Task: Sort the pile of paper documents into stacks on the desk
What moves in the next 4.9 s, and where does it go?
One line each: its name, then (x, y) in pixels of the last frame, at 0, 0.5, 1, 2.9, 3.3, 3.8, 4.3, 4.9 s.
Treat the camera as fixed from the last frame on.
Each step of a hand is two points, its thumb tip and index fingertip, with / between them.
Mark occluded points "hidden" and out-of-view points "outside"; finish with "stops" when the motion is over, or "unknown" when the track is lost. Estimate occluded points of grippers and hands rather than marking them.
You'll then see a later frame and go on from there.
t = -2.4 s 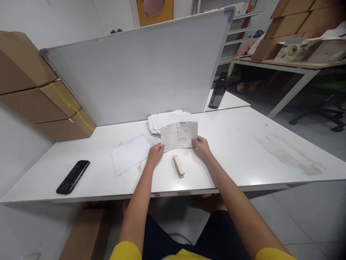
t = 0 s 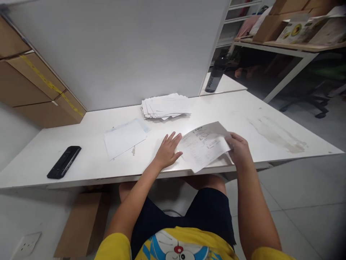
white printed form: (204, 146) (173, 100) (172, 107) stops
blank white sheet: (125, 139) (125, 139) (125, 139) hidden (95, 161) (109, 197) (110, 192) (115, 188)
blank white sheet: hidden hidden hidden hidden (120, 139) (120, 139) (115, 146) (116, 145)
left hand: (182, 152)/(183, 136) (179, 146)/(179, 141) (161, 139)/(156, 128) unknown
right hand: (224, 136)/(222, 133) (188, 100)/(187, 96) unknown

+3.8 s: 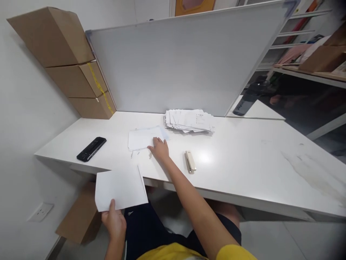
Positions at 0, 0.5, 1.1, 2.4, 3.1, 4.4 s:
blank white sheet: (121, 188) (124, 184) (128, 183) (145, 184) (151, 164) (163, 179)
blank white sheet: (144, 138) (141, 144) (144, 143) (145, 202) hidden hidden
left hand: (115, 198)/(109, 196) (118, 193)/(115, 191) (120, 193)/(116, 189) (135, 194)/(137, 192) (139, 169)/(133, 163) unknown
right hand: (149, 146)/(153, 139) (148, 151)/(151, 151) (149, 150)/(149, 153) (143, 206)/(141, 211) (176, 172)/(172, 166) (184, 188)/(186, 188)

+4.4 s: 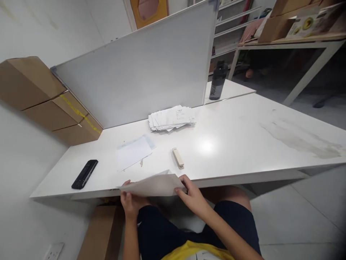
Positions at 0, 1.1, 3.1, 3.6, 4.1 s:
blank white sheet: (153, 186) (207, 182) hidden (171, 121) (171, 121)
blank white sheet: (134, 153) (134, 153) (134, 153) (134, 153) (143, 180)
right hand: (177, 188)/(180, 187) (226, 176)/(221, 163) unknown

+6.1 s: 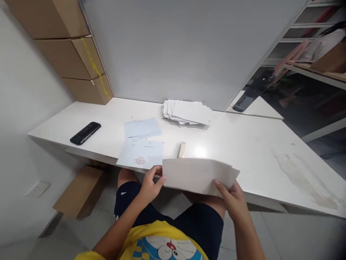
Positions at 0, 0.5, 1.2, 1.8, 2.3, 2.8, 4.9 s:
blank white sheet: (199, 176) (202, 183) (210, 173) (199, 135) (193, 112) stops
plain light blue sheet: (143, 129) (143, 129) (143, 129) (143, 129) (143, 129) (143, 129) (143, 161)
left hand: (164, 175)/(166, 171) (170, 173)/(171, 160) (181, 166)/(186, 158) (187, 172)/(190, 160) (187, 169)/(189, 159) (136, 170)/(144, 162) (135, 171)/(140, 172)
right hand: (213, 180)/(213, 174) (221, 183)/(221, 177) (226, 177)/(227, 166) unknown

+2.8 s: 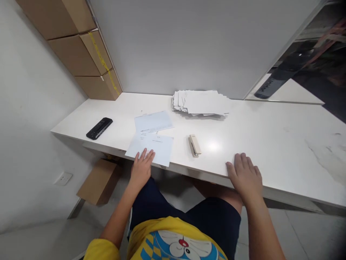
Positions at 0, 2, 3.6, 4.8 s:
light blue sheet with red stamp: (150, 148) hidden (169, 155) (204, 150)
plain light blue sheet: (154, 121) (154, 154) (153, 164) hidden
left hand: (148, 162)/(155, 154) (147, 163)/(152, 164) (146, 170)/(149, 171) (184, 154)/(174, 135)

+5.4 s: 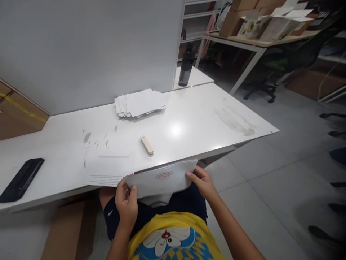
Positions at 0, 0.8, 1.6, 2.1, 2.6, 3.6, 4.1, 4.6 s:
light blue sheet with red stamp: (161, 179) (181, 155) (159, 124) (144, 104) stops
white sheet with fine print: (108, 168) (108, 168) (113, 167) (133, 177) (176, 169) (182, 153) (169, 104) (145, 101)
left hand: (134, 180)/(131, 172) (151, 160)/(157, 149) (116, 189)/(117, 172) (140, 194)/(147, 180) (155, 189)/(161, 176) (152, 162)/(156, 149) (147, 153)/(135, 141) (146, 151)/(138, 142)
right hand: (185, 170)/(182, 166) (192, 145)/(190, 144) unknown

